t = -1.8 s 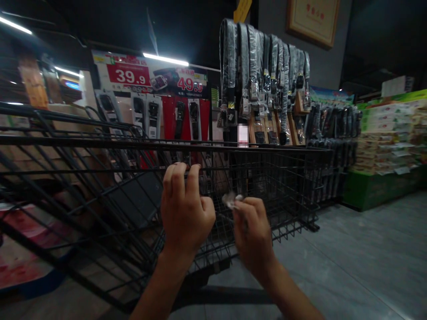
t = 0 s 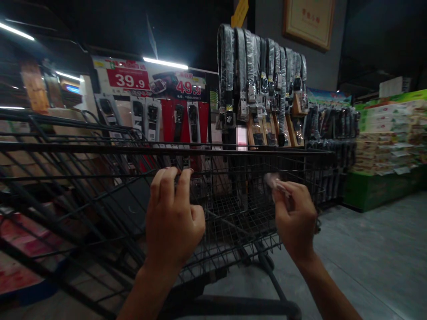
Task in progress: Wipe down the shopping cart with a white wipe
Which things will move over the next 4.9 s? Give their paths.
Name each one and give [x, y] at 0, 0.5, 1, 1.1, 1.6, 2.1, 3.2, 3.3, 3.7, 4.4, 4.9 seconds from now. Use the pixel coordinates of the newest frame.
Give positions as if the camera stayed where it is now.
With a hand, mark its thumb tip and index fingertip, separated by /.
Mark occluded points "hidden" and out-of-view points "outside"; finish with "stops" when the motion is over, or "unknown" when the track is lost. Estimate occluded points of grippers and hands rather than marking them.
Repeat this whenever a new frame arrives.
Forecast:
white wipe: [273, 181] [260, 179] [305, 173] [285, 173] [275, 176] [294, 180] [239, 189] [234, 193] [224, 211] [269, 180] [149, 159]
black wire shopping cart: [179, 209] [177, 213] [175, 217] [175, 217] [170, 214] [166, 216] [147, 222] [143, 221] [139, 222] [135, 221] [130, 222]
left hand: [188, 199]/[191, 171] [177, 202]/[179, 174] [171, 206]/[175, 174] [170, 205]/[173, 173] [163, 207]/[170, 177] [146, 207]/[158, 181] [108, 223]/[81, 186] [125, 230]/[106, 196] [194, 242]/[196, 218] [198, 240]/[192, 222] [191, 246]/[197, 227]
right hand: [278, 190]/[275, 185] [273, 189]/[262, 183] [310, 179]/[305, 170] [294, 181]/[287, 171] [286, 185]/[276, 177] [294, 187]/[291, 179] [248, 201]/[238, 191] [244, 204]/[233, 194] [237, 221]/[224, 216] [278, 186]/[272, 175] [173, 166]/[158, 156]

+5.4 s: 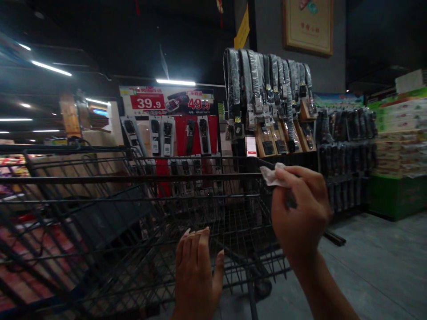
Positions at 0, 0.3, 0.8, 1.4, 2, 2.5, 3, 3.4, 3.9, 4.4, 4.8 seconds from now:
white wipe: [272, 175] [278, 189] [294, 174] [263, 206] [272, 204] [275, 229] [269, 233] [282, 209] [263, 242] [277, 230] [262, 218]
black wire shopping cart: [159, 231] [162, 230] [165, 227] [164, 227] [164, 229] [163, 230] [166, 228] [168, 228] [173, 227] stops
right hand: [283, 182]/[272, 171] [288, 198]/[280, 194] [303, 185]/[299, 172] [272, 217]/[263, 202] [283, 216]/[269, 209] [283, 227]/[277, 235] [280, 238]/[268, 241] [298, 216]/[286, 210] [277, 244]/[265, 238] [283, 233]/[273, 228] [274, 232]/[268, 222]

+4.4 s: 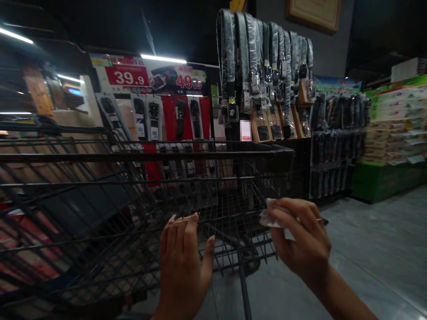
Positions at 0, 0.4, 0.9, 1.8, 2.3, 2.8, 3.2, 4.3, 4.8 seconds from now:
white wipe: [270, 215] [253, 203] [247, 217] [231, 218] [224, 246] [223, 250] [222, 254] [212, 251] [209, 265]
left hand: [210, 236]/[201, 216] [209, 235]/[201, 217] [209, 235]/[199, 217] [207, 239]/[200, 218] [206, 267]/[208, 242] [197, 286]/[204, 262] [200, 284]/[206, 257] [204, 288]/[207, 259] [183, 296]/[196, 266]
right hand: [276, 218]/[265, 213] [266, 216]/[260, 206] [256, 229]/[245, 223] [242, 226]/[230, 214] [238, 257]/[228, 259] unknown

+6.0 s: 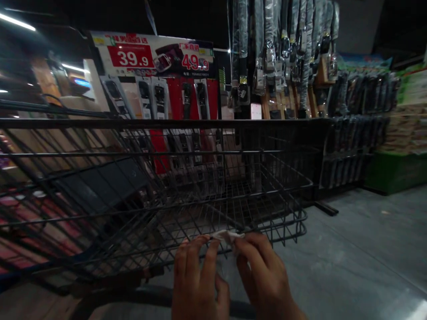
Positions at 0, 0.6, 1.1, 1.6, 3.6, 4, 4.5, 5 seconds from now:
white wipe: [227, 237] [305, 217] [309, 214] [233, 250] [246, 259] [275, 253] [337, 245] [283, 238]
black wire shopping cart: [168, 190] [179, 186] [182, 181] [182, 183] [182, 181] stops
left hand: [209, 271]/[216, 244] [210, 264]/[216, 239] [214, 265]/[215, 239] [217, 266]/[219, 238] [216, 279]/[216, 255] [219, 277]/[216, 254] [219, 278]/[217, 254] [220, 280]/[218, 255]
right hand: [244, 252]/[233, 244] [308, 217]/[305, 213] [307, 225]/[305, 224] [254, 264]/[242, 253] [264, 267]/[253, 249] [289, 252]/[284, 235] [330, 242]/[336, 241] [291, 250]/[286, 234]

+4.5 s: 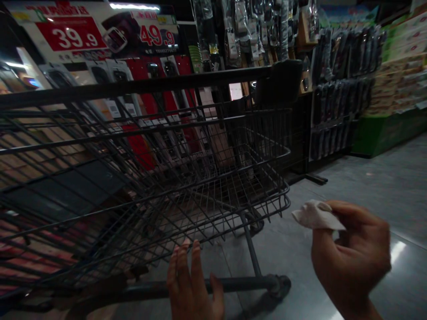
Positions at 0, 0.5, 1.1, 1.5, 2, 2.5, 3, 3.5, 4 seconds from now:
white wipe: [317, 216] [264, 218] [329, 222] [269, 231] [285, 238] [271, 217] [324, 207] [312, 205] [244, 226]
right hand: [311, 213]/[316, 213] [273, 228]/[265, 214] [320, 223]/[316, 218] [277, 227]/[268, 216] [282, 238]/[280, 232] [269, 225]/[264, 219] [303, 212]/[305, 209] [301, 211]/[300, 215] [253, 236]/[245, 228]

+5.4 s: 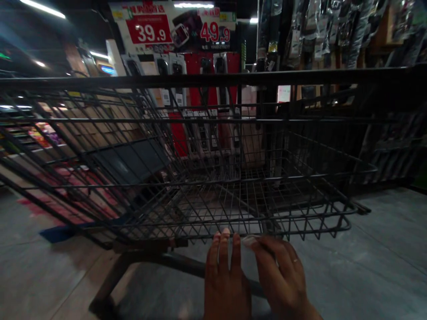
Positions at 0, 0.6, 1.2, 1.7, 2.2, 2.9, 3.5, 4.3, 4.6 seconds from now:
white wipe: [250, 241] [254, 221] [235, 205] [218, 190] [228, 214] [236, 221] [263, 235] [255, 229] [273, 234]
black wire shopping cart: [197, 167] [191, 174] [191, 178] [193, 180] [190, 179] [186, 179] [192, 177] stops
right hand: [262, 251]/[249, 242] [260, 235]/[250, 227] unknown

